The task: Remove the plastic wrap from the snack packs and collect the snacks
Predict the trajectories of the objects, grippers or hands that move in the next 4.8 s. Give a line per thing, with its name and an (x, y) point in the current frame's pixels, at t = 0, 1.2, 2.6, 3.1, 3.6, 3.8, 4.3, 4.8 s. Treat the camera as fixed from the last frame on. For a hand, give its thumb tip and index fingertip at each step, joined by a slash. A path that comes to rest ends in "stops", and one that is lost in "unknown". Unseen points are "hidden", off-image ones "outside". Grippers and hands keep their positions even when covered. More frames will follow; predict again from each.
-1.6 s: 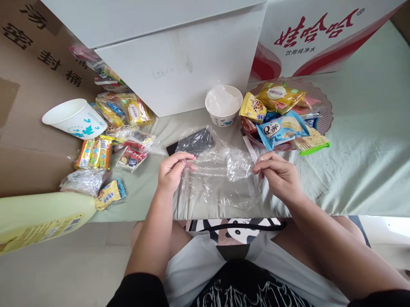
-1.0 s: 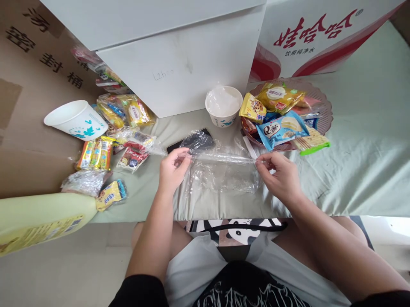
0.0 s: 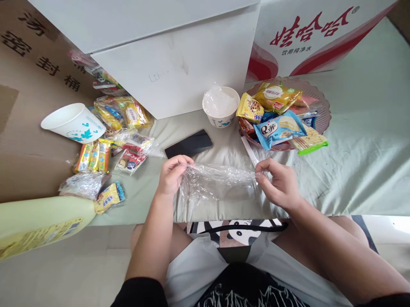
clear plastic wrap sheet: (218, 181) (215, 182) (219, 173) (234, 167) (244, 171) (259, 180) (232, 196) (237, 190)
left hand: (188, 165)/(184, 172) (196, 163)/(196, 170) (205, 166)/(201, 158) (191, 164)/(184, 164) (222, 195)/(209, 195) (211, 195)/(202, 198) (211, 200)/(207, 203) (234, 193)/(227, 192)
right hand: (259, 173)/(257, 176) (249, 178)/(248, 180) (258, 164)/(255, 161) (288, 148)/(285, 143) (279, 171)/(240, 161) (305, 158)/(248, 153) (245, 186)/(240, 182) (237, 180)/(236, 182)

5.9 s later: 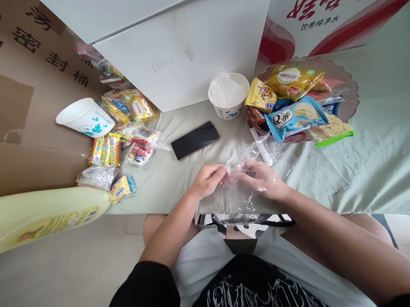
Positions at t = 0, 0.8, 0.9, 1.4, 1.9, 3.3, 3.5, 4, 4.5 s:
clear plastic wrap sheet: (240, 183) (242, 174) (243, 174) (245, 185) (247, 182) (247, 186) stops
left hand: (229, 167)/(229, 181) (227, 166)/(227, 181) (229, 168)/(228, 183) (234, 174)/(226, 188) (234, 174)/(226, 188) (236, 178)/(227, 190) stops
right hand: (233, 175)/(237, 176) (239, 168)/(245, 158) (237, 169)/(242, 162) (231, 176)/(241, 168) (233, 169)/(242, 168) (235, 173)/(240, 168) stops

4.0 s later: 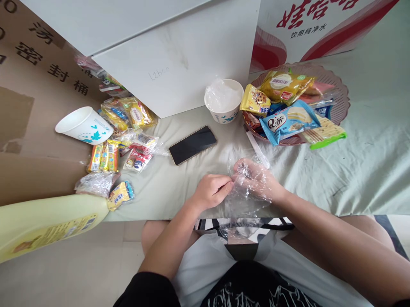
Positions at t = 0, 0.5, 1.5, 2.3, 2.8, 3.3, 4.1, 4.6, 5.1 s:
clear plastic wrap sheet: (245, 189) (245, 189) (245, 187) (245, 187) (244, 192) (243, 190) (228, 175) (214, 169) (221, 172)
left hand: (234, 182)/(224, 195) (233, 182)/(224, 194) (231, 179)/(222, 192) (229, 177)/(221, 191) (231, 182)/(224, 195) (229, 177)/(223, 190) (215, 169)/(211, 160) (212, 174)/(209, 164) (205, 170)/(208, 168)
right hand: (233, 177)/(236, 174) (235, 178)/(237, 174) (235, 173)/(236, 177) (235, 169)/(240, 180) (234, 177)/(234, 179) (236, 175)/(231, 160) (234, 172)/(240, 147) (237, 184)/(242, 145) (248, 174)/(239, 170)

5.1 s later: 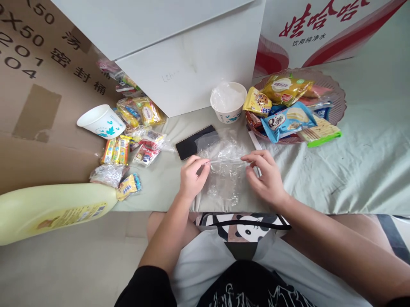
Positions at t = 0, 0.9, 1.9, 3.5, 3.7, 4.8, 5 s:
clear plastic wrap sheet: (223, 166) (223, 167) (231, 173) hidden hidden hidden hidden
paper cup holding crumpled wrap: (228, 101) (228, 101) (228, 101) (228, 96) (227, 96) outside outside
pink bowl full of snacks: (296, 106) (296, 106) (296, 106) (296, 106) (296, 106) outside outside
left hand: (209, 164)/(211, 163) (208, 155)/(207, 157) (209, 162)/(213, 167) (232, 106)/(237, 106) (223, 109)/(231, 103) outside (407, 10)/outside
right hand: (248, 168)/(240, 164) (243, 169)/(236, 158) (247, 157)/(241, 173) (313, 150)/(303, 154) (388, 121)/(374, 110) outside outside

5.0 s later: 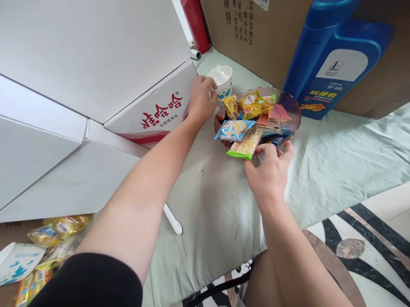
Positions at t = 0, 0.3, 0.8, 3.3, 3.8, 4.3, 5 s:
pink bowl full of snacks: (259, 121) (257, 123) (235, 96) hidden hidden hidden hidden
empty paper cup with teal leaves: (12, 268) (12, 268) (12, 268) (12, 268) (14, 263) (15, 258) outside
left hand: (211, 98)/(217, 94) (195, 154)/(199, 147) (193, 161)/(197, 151) (87, 299)/(94, 303) (82, 298)/(95, 301) (79, 298)/(93, 299) (80, 298)/(94, 303)
right hand: (248, 158)/(254, 153) (240, 162)/(248, 153) (227, 112)/(239, 108) unknown

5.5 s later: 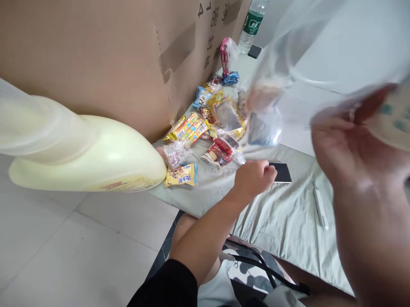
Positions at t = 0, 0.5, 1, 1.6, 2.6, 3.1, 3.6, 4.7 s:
empty paper cup with teal leaves: (391, 115) (392, 224) (365, 186) (365, 186) (340, 181) stops
clear plastic bowl: (333, 47) outside outside outside outside (409, 218) stops
white utility knife: (320, 206) (320, 206) (320, 206) (311, 223) (379, 231) (363, 244) (331, 228) (333, 223)
wrapped blue and orange snack pack: (264, 96) (281, 159) (281, 159) (281, 159) (281, 159) (301, 160) (315, 226) (302, 206)
left hand: (271, 168)/(266, 179) (276, 166)/(269, 175) (302, 196)/(294, 202) (299, 195)/(292, 203) (332, 191)/(337, 180) (323, 175)/(311, 158) (337, 240)/(310, 218) (308, 217)/(301, 201)
right hand: (383, 110)/(353, 76) (406, 224)/(400, 216) (397, 189)/(406, 187) (334, 233)/(321, 226) (399, 230)/(392, 237) (364, 235)/(372, 248) (333, 242)/(333, 240) (347, 236)/(334, 225)

